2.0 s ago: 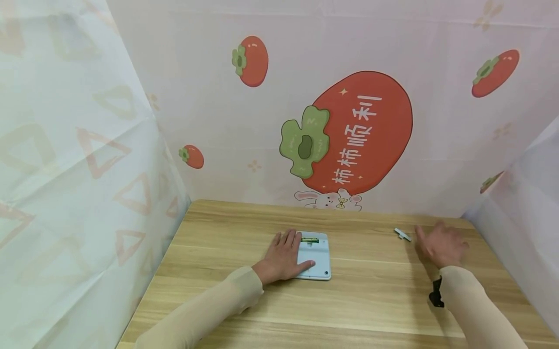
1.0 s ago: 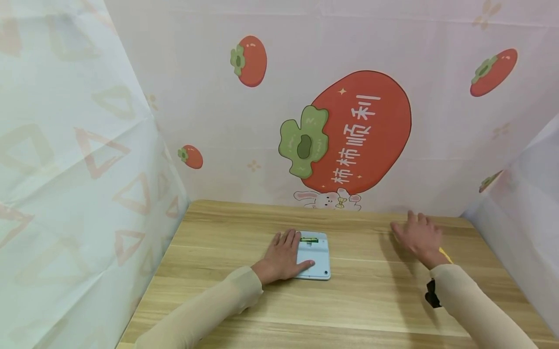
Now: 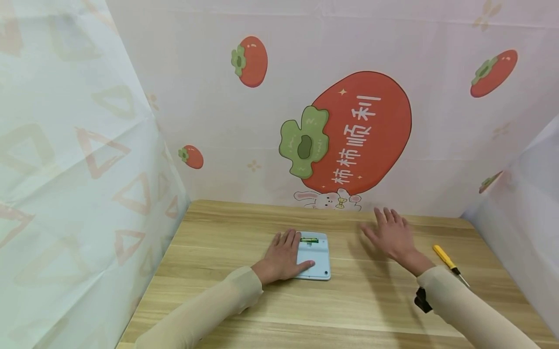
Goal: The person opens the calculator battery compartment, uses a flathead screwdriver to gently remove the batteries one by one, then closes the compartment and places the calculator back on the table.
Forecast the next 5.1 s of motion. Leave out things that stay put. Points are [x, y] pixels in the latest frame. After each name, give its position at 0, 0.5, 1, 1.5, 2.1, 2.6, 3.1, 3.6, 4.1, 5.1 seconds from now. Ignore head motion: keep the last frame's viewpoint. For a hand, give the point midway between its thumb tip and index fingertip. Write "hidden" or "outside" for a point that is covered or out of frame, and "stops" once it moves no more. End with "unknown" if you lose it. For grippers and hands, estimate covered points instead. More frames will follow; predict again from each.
right hand: [367, 219] [354, 221] [341, 223] [329, 228] [318, 233] [309, 237] [304, 241] stops

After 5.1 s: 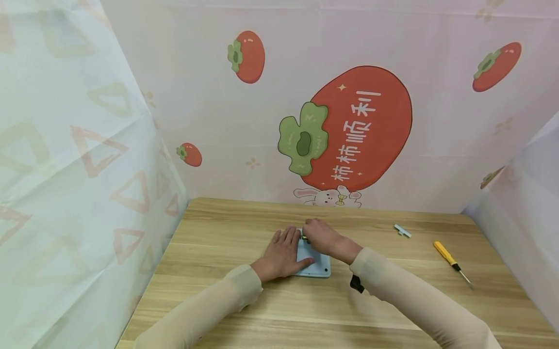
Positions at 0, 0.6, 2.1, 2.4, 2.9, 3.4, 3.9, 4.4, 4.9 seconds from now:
green battery: [305, 238] [304, 234] [313, 226] [315, 227] [323, 227] [331, 227] [341, 228] [356, 230] [367, 232]
right hand: [304, 239] [303, 235] [308, 225] [310, 225] [318, 224] [326, 224] [336, 226] [351, 227] [362, 231]

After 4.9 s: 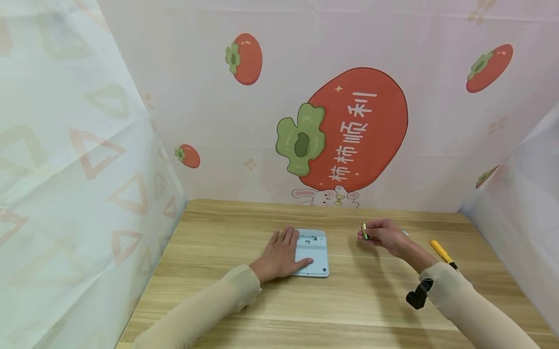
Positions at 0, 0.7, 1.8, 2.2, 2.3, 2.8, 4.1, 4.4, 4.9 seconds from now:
green battery: [365, 232] [380, 234] [402, 236] [410, 238] [412, 238] [421, 239] [423, 245] stops
right hand: [359, 231] [374, 234] [398, 236] [406, 237] [409, 237] [421, 242] [428, 250] stops

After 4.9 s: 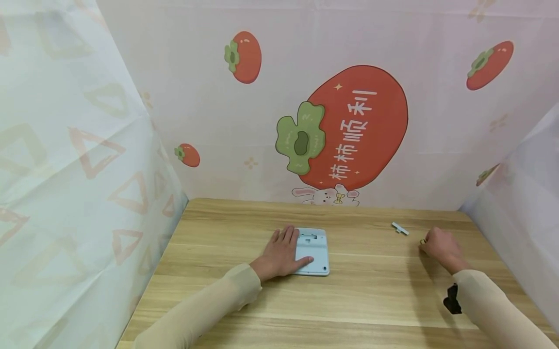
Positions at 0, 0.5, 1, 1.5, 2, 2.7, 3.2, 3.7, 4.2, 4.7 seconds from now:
right hand: [425, 248] [420, 240] [407, 227] [398, 228] [396, 231] [394, 231] [396, 233] [396, 233] [397, 233] [394, 231]

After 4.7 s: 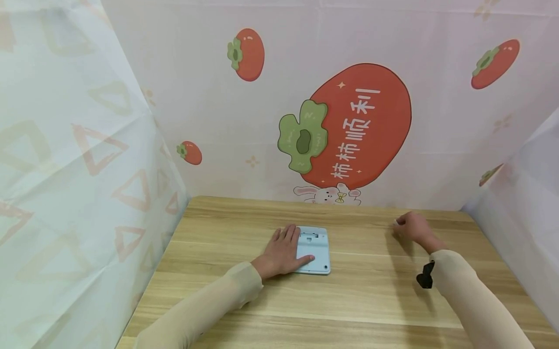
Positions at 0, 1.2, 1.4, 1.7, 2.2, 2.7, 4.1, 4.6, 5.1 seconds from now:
light blue battery cover: [397, 224] [381, 224] [376, 223] [370, 223] [358, 224] [347, 226] [318, 233] [311, 234] [307, 234]
right hand: [395, 230] [379, 221] [374, 219] [367, 219] [354, 219] [343, 221] [314, 233] [307, 235] [303, 238]

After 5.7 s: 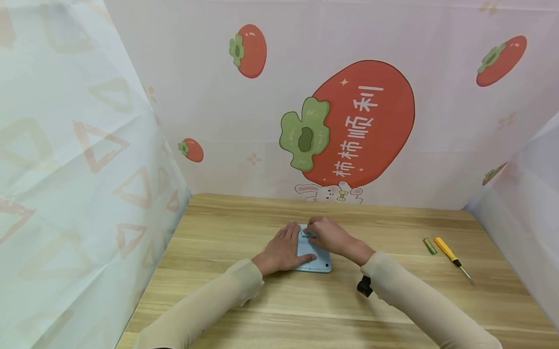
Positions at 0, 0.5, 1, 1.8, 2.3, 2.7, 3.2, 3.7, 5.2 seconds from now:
right hand: [302, 238] [302, 237] [302, 238] [303, 238] [304, 235] [304, 235] [303, 234] [303, 234] [314, 229]

